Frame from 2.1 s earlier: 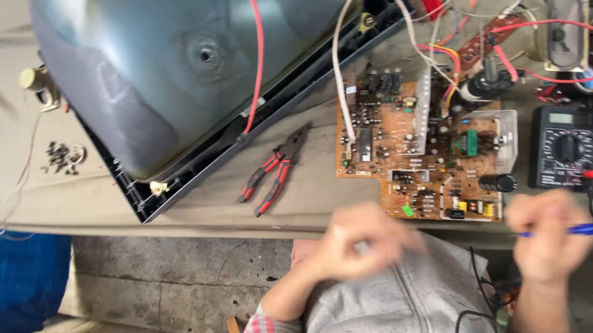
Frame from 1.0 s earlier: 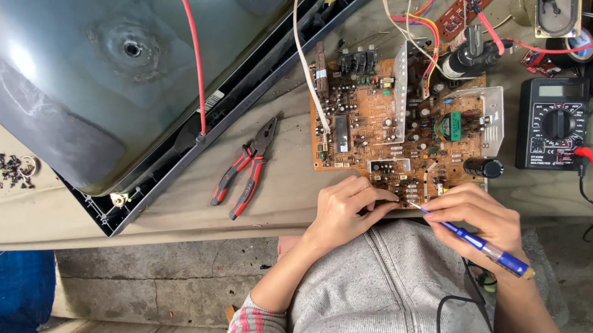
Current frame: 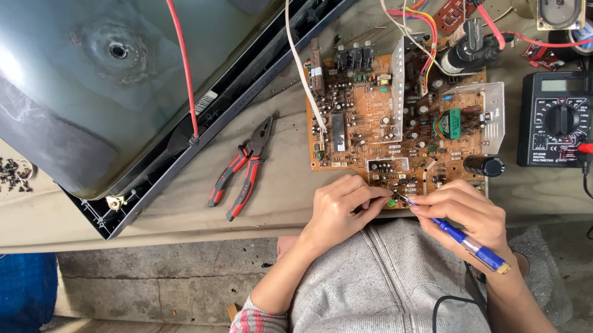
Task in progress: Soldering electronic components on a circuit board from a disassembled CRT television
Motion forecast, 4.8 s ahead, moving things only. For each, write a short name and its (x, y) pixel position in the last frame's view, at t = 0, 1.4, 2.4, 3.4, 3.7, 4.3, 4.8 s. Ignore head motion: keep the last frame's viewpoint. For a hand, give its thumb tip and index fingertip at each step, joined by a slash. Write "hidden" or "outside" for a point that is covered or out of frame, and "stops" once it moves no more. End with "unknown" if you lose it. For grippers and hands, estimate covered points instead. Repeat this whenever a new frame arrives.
blue tester screwdriver: (460, 237) (478, 242) (466, 238) (459, 233) (454, 234) (473, 235) (469, 232)
left hand: (387, 194)/(388, 192) (397, 198)/(397, 198) (389, 191)/(390, 190) (387, 184)/(392, 179) (390, 185)/(397, 179) (391, 185)/(398, 179) (405, 203)/(415, 187)
right hand: (412, 213)/(416, 212) (425, 220)/(433, 224) (415, 208)/(423, 216) (413, 200)/(422, 211) (410, 198)/(420, 211) (437, 192)/(442, 201) (428, 194)/(438, 205)

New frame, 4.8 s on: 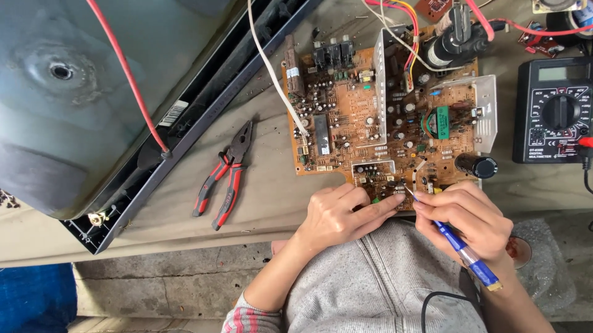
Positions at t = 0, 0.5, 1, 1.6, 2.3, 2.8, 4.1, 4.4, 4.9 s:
blue tester screwdriver: (456, 242) (453, 240) (452, 238) (463, 242) (463, 241) (465, 238) (469, 238) (470, 239) (468, 243)
left hand: (391, 209)/(399, 194) (391, 210)/(401, 196) (389, 211)/(399, 197) (389, 210)/(398, 197) (389, 207)/(394, 190) (386, 205)/(394, 192) (397, 214)/(390, 186) (395, 214)/(391, 191) (395, 213)/(392, 194)

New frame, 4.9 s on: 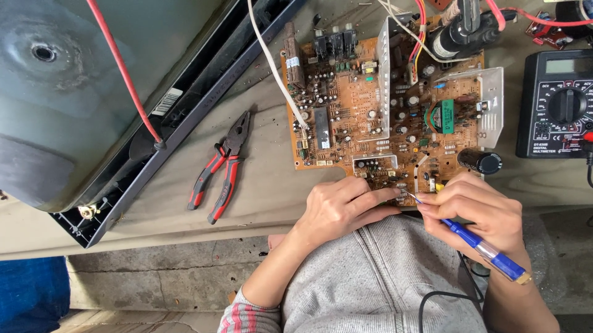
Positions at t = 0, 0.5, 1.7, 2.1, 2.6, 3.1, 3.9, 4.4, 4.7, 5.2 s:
blue tester screwdriver: (472, 240) (476, 237) (475, 243) (475, 243) (475, 244) (475, 245) (477, 242) (486, 246) (548, 246) (511, 257)
left hand: (396, 208)/(395, 189) (396, 208)/(393, 192) (395, 207)/(395, 195) (394, 207)/(394, 195) (393, 207)/(396, 195) (393, 206)/(395, 196) (396, 208)/(396, 192) (398, 209)/(399, 190) (401, 211)/(396, 193) (376, 207)/(376, 202)
right hand: (413, 207)/(429, 216) (419, 211)/(430, 215) (419, 217)/(430, 223) (418, 218)/(431, 222) (416, 216)/(430, 223) (416, 217)/(437, 226) (420, 216)/(434, 222) (427, 217)/(432, 217) (493, 200)/(499, 209) (450, 237)/(457, 228)

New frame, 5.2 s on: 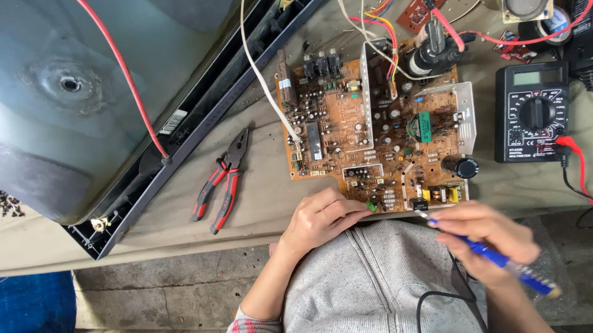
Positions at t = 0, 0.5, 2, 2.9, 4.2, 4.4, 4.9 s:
blue tester screwdriver: (489, 253) (428, 257) (427, 255) (421, 257) stops
left hand: (364, 211)/(363, 206) (356, 209)/(358, 205) (363, 208)/(363, 206) (363, 207)/(365, 204) (346, 211)/(349, 205) (347, 210)/(348, 206) (359, 211)/(358, 206)
right hand: (434, 237)/(440, 228) (390, 223)/(403, 227) (383, 226)/(395, 232) (381, 222)/(395, 234) (379, 221)/(390, 229) stops

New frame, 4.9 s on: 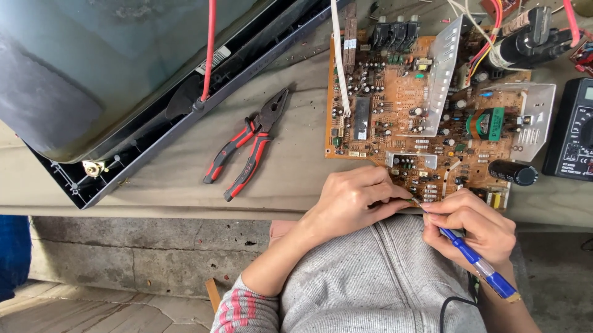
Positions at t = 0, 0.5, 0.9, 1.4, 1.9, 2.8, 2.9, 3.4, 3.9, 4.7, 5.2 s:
blue tester screwdriver: (470, 253) (468, 254) (469, 255) (468, 249) (467, 250) (467, 245) (467, 245) (437, 253) (415, 241) stops
left hand: (409, 201)/(409, 194) (410, 196)/(410, 194) (410, 196)/(410, 196) (407, 193)/(408, 192) (408, 190)/(409, 190) (391, 183)/(393, 185) (391, 183)/(393, 185) (396, 206)/(397, 191) (378, 201)/(393, 193) stops
right hand: (423, 213)/(435, 225) (423, 210)/(437, 225) (423, 210)/(440, 228) (428, 206)/(442, 222) (426, 207)/(444, 226) (428, 204)/(438, 216) (425, 205)/(436, 216) (403, 211)/(414, 217) (395, 199)/(406, 211) stops

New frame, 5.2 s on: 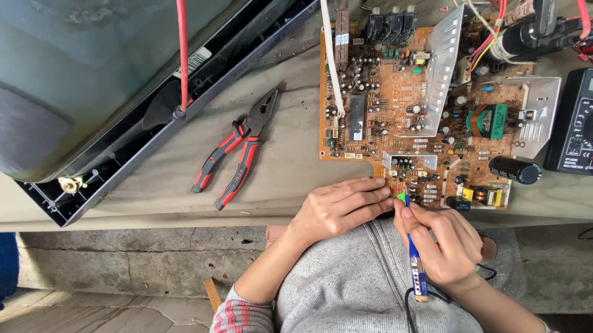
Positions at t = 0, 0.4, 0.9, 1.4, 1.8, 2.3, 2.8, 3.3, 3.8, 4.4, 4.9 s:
blue tester screwdriver: (413, 250) (413, 250) (414, 252) (427, 258) (439, 254) (439, 246) (436, 245) (431, 246) (450, 251) (489, 239) (507, 206)
left hand: (378, 209)/(389, 202) (380, 206)/(389, 202) (382, 208)/(389, 203) (382, 212)/(394, 205) (388, 196)/(395, 190) (390, 188)/(397, 188) (399, 199)/(400, 191) (395, 198)/(397, 193) (402, 203)/(396, 192) stops
right hand: (394, 203)/(406, 214) (394, 204)/(410, 218) (395, 203)/(410, 216) (398, 209)/(410, 219) (400, 209)/(415, 217) (414, 200)/(418, 212) (416, 195)/(417, 212) (413, 195)/(413, 217) (411, 211)/(427, 219) (450, 206)/(456, 202) (452, 187)/(452, 184)

